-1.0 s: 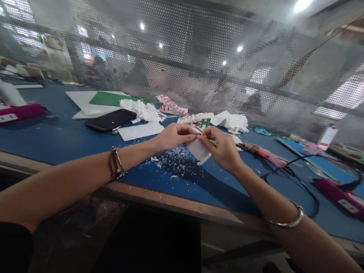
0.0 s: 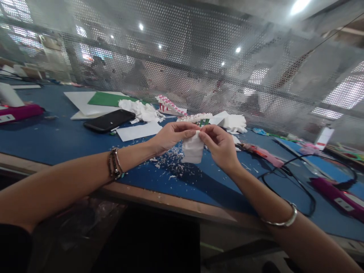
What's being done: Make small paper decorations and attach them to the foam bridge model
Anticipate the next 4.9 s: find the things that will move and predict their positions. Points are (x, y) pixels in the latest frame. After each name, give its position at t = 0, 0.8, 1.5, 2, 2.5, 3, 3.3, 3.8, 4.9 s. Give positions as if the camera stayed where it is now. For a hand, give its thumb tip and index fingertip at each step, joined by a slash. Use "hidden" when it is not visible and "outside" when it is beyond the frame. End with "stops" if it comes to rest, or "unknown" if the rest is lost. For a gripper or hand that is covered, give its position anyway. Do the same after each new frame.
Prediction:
left hand: (196, 133)/(199, 130) (199, 136)/(201, 135) (196, 135)/(196, 137) (195, 137)/(195, 138) (196, 138)/(196, 140) (195, 138)/(197, 138) (196, 137)/(197, 137) (194, 136)/(195, 136) (194, 138)/(192, 139)
right hand: (200, 134)/(201, 135) (200, 135)/(200, 136) (197, 138)/(196, 135) (197, 138)/(195, 136) (198, 138)/(192, 140) (198, 138)/(193, 136) (199, 137)/(196, 135) (202, 138)/(199, 137) (198, 139)/(194, 137)

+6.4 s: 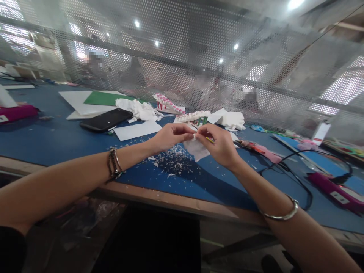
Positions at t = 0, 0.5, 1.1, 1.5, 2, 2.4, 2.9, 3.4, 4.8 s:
left hand: (193, 137)/(194, 137) (196, 139)/(198, 135) (196, 133)/(199, 130) (194, 130)/(194, 129) (195, 131)/(198, 130) (197, 135)/(201, 133) (194, 132)/(195, 134) (193, 135)/(195, 137) (192, 136)/(192, 138)

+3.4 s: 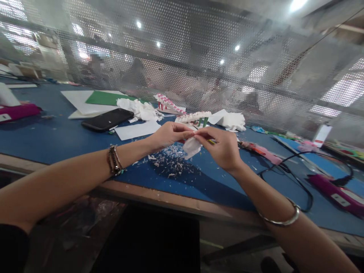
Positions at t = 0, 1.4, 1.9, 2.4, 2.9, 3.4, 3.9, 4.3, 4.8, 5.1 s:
small white tissue paper strip: (192, 146) (193, 147) (194, 148) (195, 148) (195, 146) (194, 139) (188, 134) (189, 108) (178, 136) (179, 136)
left hand: (194, 136)/(196, 137) (193, 136)/(193, 138) (193, 139)/(193, 140) (194, 137)/(197, 139) (197, 136)/(198, 136) (192, 128)/(192, 120) (192, 132)/(199, 118) (190, 109)/(196, 108) (175, 150)/(174, 149) (172, 148)/(174, 150)
right hand: (196, 136)/(194, 138) (196, 138)/(195, 138) (195, 139)/(199, 142) (197, 136)/(199, 139) (198, 133)/(201, 138) (199, 133)/(202, 134) (194, 132)/(195, 129) (197, 113)/(192, 113) (183, 149)/(181, 145) (180, 152)/(177, 151)

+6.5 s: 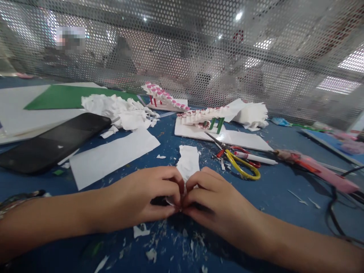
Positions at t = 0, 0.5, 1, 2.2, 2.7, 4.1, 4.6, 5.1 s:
small white tissue paper strip: (188, 167) (184, 167) (183, 169) (182, 170) (184, 164) (182, 173) (182, 173) (183, 167)
left hand: (172, 206)/(174, 216) (176, 204)/(176, 212) (176, 202)/(169, 206) (174, 210)/(176, 200) (180, 195)/(177, 200) (179, 219)/(178, 214) (176, 211)/(171, 211) (182, 211)/(178, 207)
right hand: (184, 209)/(182, 209) (184, 208)/(185, 205) (184, 207)/(185, 210) (187, 207)/(183, 209) (184, 203)/(185, 199) (190, 213)/(186, 216) (188, 210)/(187, 211) (191, 206)/(186, 207)

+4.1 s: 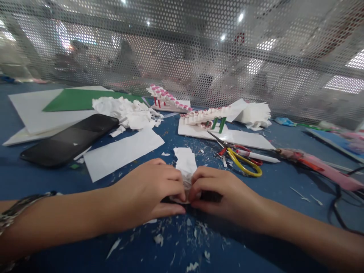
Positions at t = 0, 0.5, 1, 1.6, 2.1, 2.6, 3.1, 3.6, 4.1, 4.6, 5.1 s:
small white tissue paper strip: (185, 168) (186, 168) (186, 163) (185, 166) (179, 169) (186, 177) (187, 179) (189, 186) (191, 179) stops
left hand: (183, 209)/(182, 205) (180, 202)/(175, 202) (186, 202)/(182, 198) (185, 174)/(180, 180) (184, 159)/(180, 167) (183, 159)/(179, 169) (183, 167)/(182, 172) (190, 177)/(182, 180) (185, 163)/(183, 168) (184, 163)/(188, 171) (186, 161)/(185, 165)
right hand: (193, 204)/(190, 207) (192, 202)/(190, 203) (194, 198)/(190, 199) (191, 173)/(189, 162) (189, 160)/(187, 155) (185, 167)/(183, 163) (186, 167)/(189, 169) (185, 167)/(190, 170) (190, 160)/(193, 164) (190, 159)/(195, 165) (189, 161)/(192, 165)

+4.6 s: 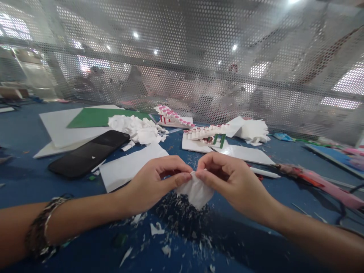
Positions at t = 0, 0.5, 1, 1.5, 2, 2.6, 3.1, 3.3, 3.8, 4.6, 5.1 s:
small white tissue paper strip: (196, 190) (195, 190) (197, 194) (198, 194) (198, 186) (198, 189) (201, 192) (200, 189) (192, 165) (192, 183) (191, 182)
left hand: (191, 175)/(194, 183) (192, 174)/(191, 178) (194, 175)/(192, 180) (196, 178)/(200, 181) (191, 176)/(195, 174) (185, 169)/(187, 172) (188, 173)/(189, 177) (188, 177)/(191, 174) (187, 180)/(183, 142) (186, 219)/(182, 224) (187, 217)/(184, 220)
right hand: (196, 172)/(200, 177) (195, 174)/(197, 177) (195, 175)/(197, 179) (199, 175)/(199, 178) (202, 176)/(200, 178) (198, 179)/(200, 169) (198, 180)/(198, 173) (202, 175)/(199, 176) (212, 168)/(212, 177) (198, 222)/(198, 227) (201, 221)/(201, 225)

